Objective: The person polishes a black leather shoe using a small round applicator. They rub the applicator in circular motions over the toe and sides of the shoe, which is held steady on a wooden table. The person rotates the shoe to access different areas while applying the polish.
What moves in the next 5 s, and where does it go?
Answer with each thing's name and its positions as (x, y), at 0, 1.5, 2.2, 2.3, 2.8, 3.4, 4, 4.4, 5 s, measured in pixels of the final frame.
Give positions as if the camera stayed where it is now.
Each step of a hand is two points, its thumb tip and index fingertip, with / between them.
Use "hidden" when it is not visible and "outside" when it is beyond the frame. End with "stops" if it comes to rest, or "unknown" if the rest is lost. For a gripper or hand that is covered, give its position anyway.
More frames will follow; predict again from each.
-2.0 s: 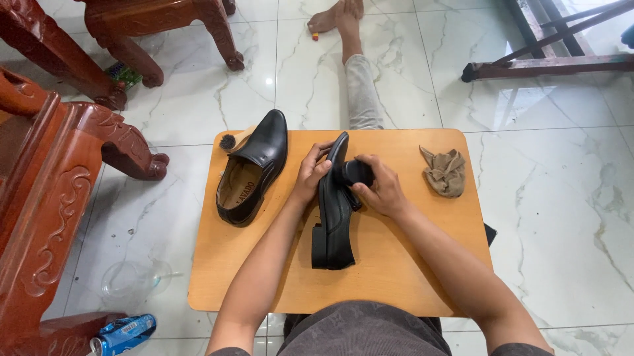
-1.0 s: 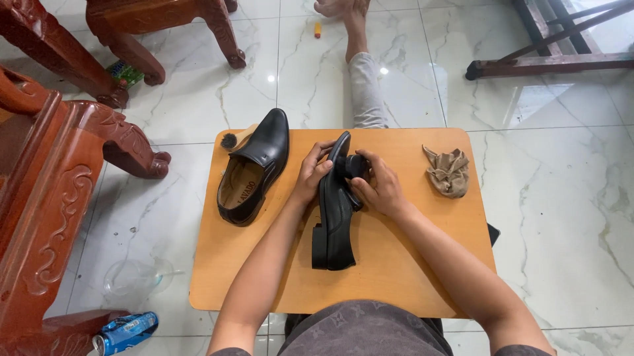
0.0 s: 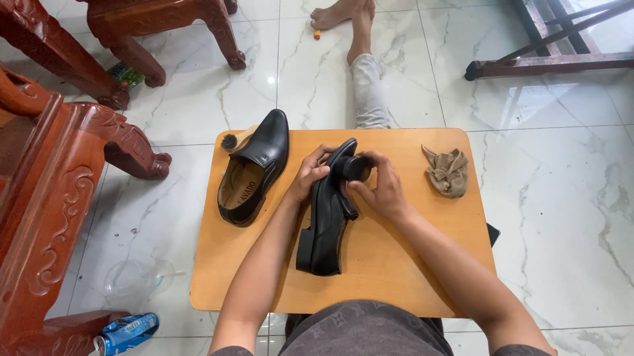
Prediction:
small round black polish applicator: (355, 168) (364, 162) (367, 156) (367, 156) (366, 157) (366, 154) (342, 185) (344, 182) (350, 168)
right hand: (346, 183)/(364, 151) (355, 175)/(370, 146) (360, 168)/(373, 141) (361, 167)/(374, 141) (359, 169)/(372, 142) (358, 166)/(372, 139) (345, 200)/(343, 166) (343, 198)/(347, 161) (346, 182)/(354, 149)

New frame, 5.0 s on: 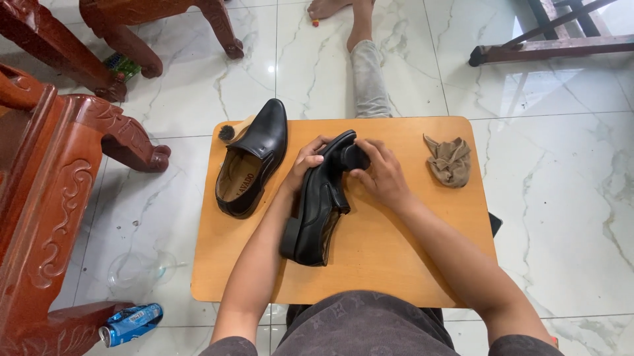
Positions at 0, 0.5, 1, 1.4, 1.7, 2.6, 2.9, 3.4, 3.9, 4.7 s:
small round black polish applicator: (352, 158) (363, 149) (362, 149) (367, 145) (344, 167) (346, 163) (369, 143) (353, 155) (345, 166) (364, 144)
right hand: (347, 173)/(356, 139) (354, 162)/(370, 131) (354, 162)/(369, 131) (358, 158)/(373, 128) (342, 182)/(350, 149) (341, 178)/(353, 145) (359, 154)/(377, 125) (348, 169)/(360, 136) (339, 181)/(350, 147) (356, 159)/(364, 129)

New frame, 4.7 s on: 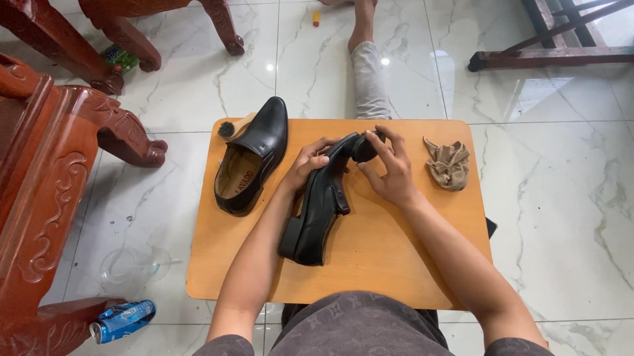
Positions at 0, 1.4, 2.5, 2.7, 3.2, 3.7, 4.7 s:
small round black polish applicator: (366, 146) (362, 154) (361, 156) (344, 175) (345, 175) (338, 184) (316, 212)
right hand: (357, 161)/(366, 131) (351, 168)/(365, 135) (350, 171)/(370, 150) (334, 196)/(353, 167) (334, 194)/(353, 167) (325, 204)/(333, 171) (304, 241)/(301, 204)

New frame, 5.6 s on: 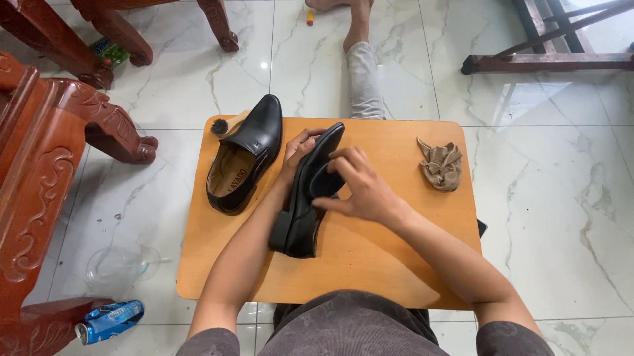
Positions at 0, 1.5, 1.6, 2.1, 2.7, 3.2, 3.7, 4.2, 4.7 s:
black leather shoe: (305, 194) (303, 189) (301, 190) (305, 190) (308, 194) (303, 192) (302, 188) (307, 190) (316, 181)
small round black polish applicator: (326, 180) (327, 150) (319, 160) (345, 135) (343, 139) (332, 150) (328, 161) (337, 150) (342, 146)
left hand: (312, 140)/(326, 130) (297, 139)/(318, 120) (295, 140)/(318, 120) (304, 142)/(329, 126) (311, 147)/(331, 128) (303, 143)/(325, 131) (293, 137)/(311, 118) (306, 151)/(314, 122) (306, 140)/(308, 117)
right hand: (313, 202)/(331, 171) (319, 163)/(342, 158) (312, 175)/(335, 164) (330, 148)/(351, 118) (331, 150)/(344, 121) (322, 164)/(335, 130) (316, 176)/(327, 141) (324, 165)/(338, 132) (331, 159)/(339, 126)

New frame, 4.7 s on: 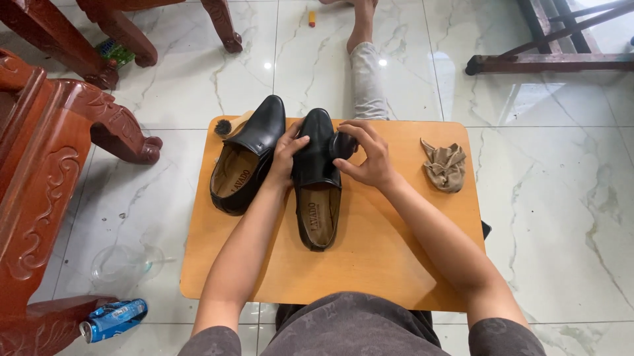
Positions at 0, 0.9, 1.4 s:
left hand: (307, 139)/(309, 117) (301, 131)/(303, 122) (315, 137)/(314, 132)

